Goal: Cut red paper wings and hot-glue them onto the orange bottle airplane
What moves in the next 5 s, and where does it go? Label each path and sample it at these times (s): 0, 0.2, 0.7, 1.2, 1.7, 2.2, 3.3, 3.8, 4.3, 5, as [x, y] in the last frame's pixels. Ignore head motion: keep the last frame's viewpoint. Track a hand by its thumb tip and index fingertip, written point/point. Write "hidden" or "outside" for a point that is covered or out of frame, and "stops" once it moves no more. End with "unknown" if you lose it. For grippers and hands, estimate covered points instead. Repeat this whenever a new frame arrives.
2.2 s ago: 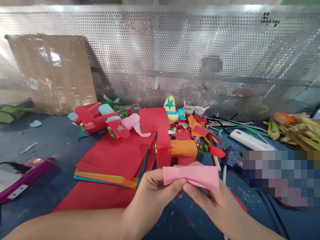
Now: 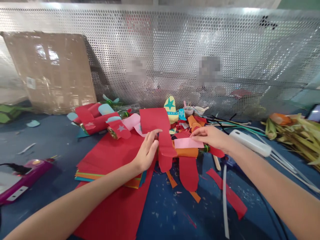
folded pink paper strip: [189, 143] [186, 144] [185, 144] [185, 146] [185, 146] [194, 142] [207, 237] [205, 235] stops
left hand: [157, 139]/[162, 132] [164, 157]/[166, 134] [171, 165]/[171, 141] [168, 154]/[174, 145] [168, 155]/[174, 148] [167, 148]/[167, 130] outside outside [193, 234]/[197, 239] outside
right hand: [192, 139]/[190, 139] [189, 141]/[188, 141] [190, 141]/[188, 143] [188, 142]/[187, 142] [194, 142]/[192, 141] [208, 141]/[203, 141] outside outside outside outside

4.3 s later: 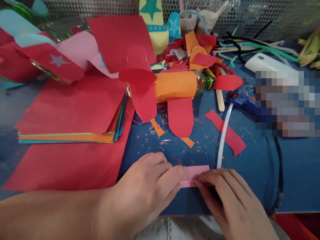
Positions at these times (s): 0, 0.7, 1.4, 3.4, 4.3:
left hand: [176, 179]/[180, 181] [184, 193]/[189, 190] [182, 195]/[193, 187] unknown
right hand: [208, 186]/[197, 187] [212, 187]/[207, 182] [217, 188]/[212, 185] [211, 179]/[215, 180] [217, 158]/[218, 159]

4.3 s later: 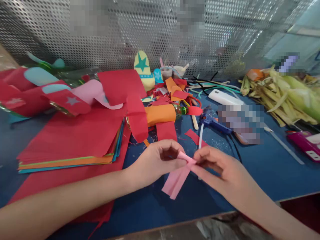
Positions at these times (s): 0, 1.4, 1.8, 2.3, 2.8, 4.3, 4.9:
folded pink paper strip: [178, 176] [180, 165] [179, 161] [176, 158] [176, 160] stops
left hand: [187, 162]/[183, 158] [173, 144]/[176, 142] [175, 144]/[175, 138] [175, 147]/[175, 148] [174, 146]/[176, 151] [175, 145]/[175, 150] [177, 147]/[175, 151]
right hand: [193, 164]/[193, 164] [179, 145]/[177, 142] [179, 143]/[178, 141] [178, 146]/[176, 145] [178, 146]/[179, 150] [186, 130]/[183, 147] [179, 146]/[181, 152]

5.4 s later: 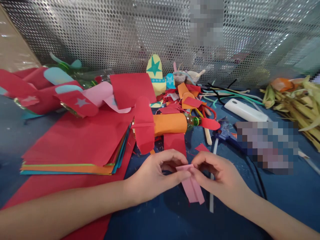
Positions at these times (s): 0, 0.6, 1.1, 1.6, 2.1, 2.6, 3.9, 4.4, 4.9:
left hand: [189, 171]/[188, 171] [185, 165]/[187, 173] [187, 169]/[186, 175] [185, 170]/[184, 177] [185, 172]/[185, 174] [181, 170]/[186, 174] [176, 164]/[175, 170] [178, 160]/[183, 170] [186, 171]/[186, 175]
right hand: [191, 169]/[194, 176] [192, 170]/[194, 177] [190, 170]/[192, 178] [189, 173]/[192, 181] [190, 174]/[194, 182] [190, 174]/[194, 182] [191, 174]/[195, 183] [191, 174]/[195, 183] [192, 171]/[193, 180]

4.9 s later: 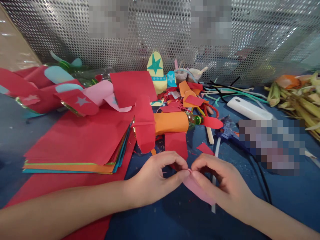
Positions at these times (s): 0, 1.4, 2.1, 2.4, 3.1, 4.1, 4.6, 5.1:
folded pink paper strip: [197, 187] [199, 179] [181, 183] [179, 181] [173, 171] [168, 166] [173, 161] [169, 132]
scissors with red and yellow handles: [205, 109] [205, 109] [205, 109] [205, 109] [205, 109] [209, 100] [277, 88] hidden
left hand: [187, 171]/[187, 175] [192, 174]/[189, 169] [188, 170]/[185, 159] [186, 171]/[186, 160] [187, 161]/[186, 145] [180, 155]/[177, 156] [177, 151]/[188, 153] [163, 132]/[170, 125]
right hand: [194, 171]/[194, 180] [194, 159]/[194, 167] [190, 168]/[187, 167] [189, 165]/[188, 166] [211, 147]/[210, 152] [203, 102]/[204, 100] [240, 98]/[236, 111] [240, 160]/[196, 168]

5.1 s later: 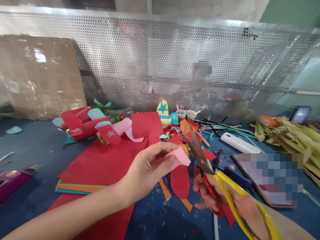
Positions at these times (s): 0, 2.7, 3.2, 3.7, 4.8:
folded pink paper strip: [178, 158] [173, 166] [173, 166] [173, 166] [176, 166]
scissors with red and yellow handles: [213, 175] hidden hidden [202, 194] hidden
left hand: [175, 158]/[179, 154] [176, 157]/[175, 148] [177, 157]/[175, 148] [177, 156]/[173, 147] [175, 159]/[175, 139]

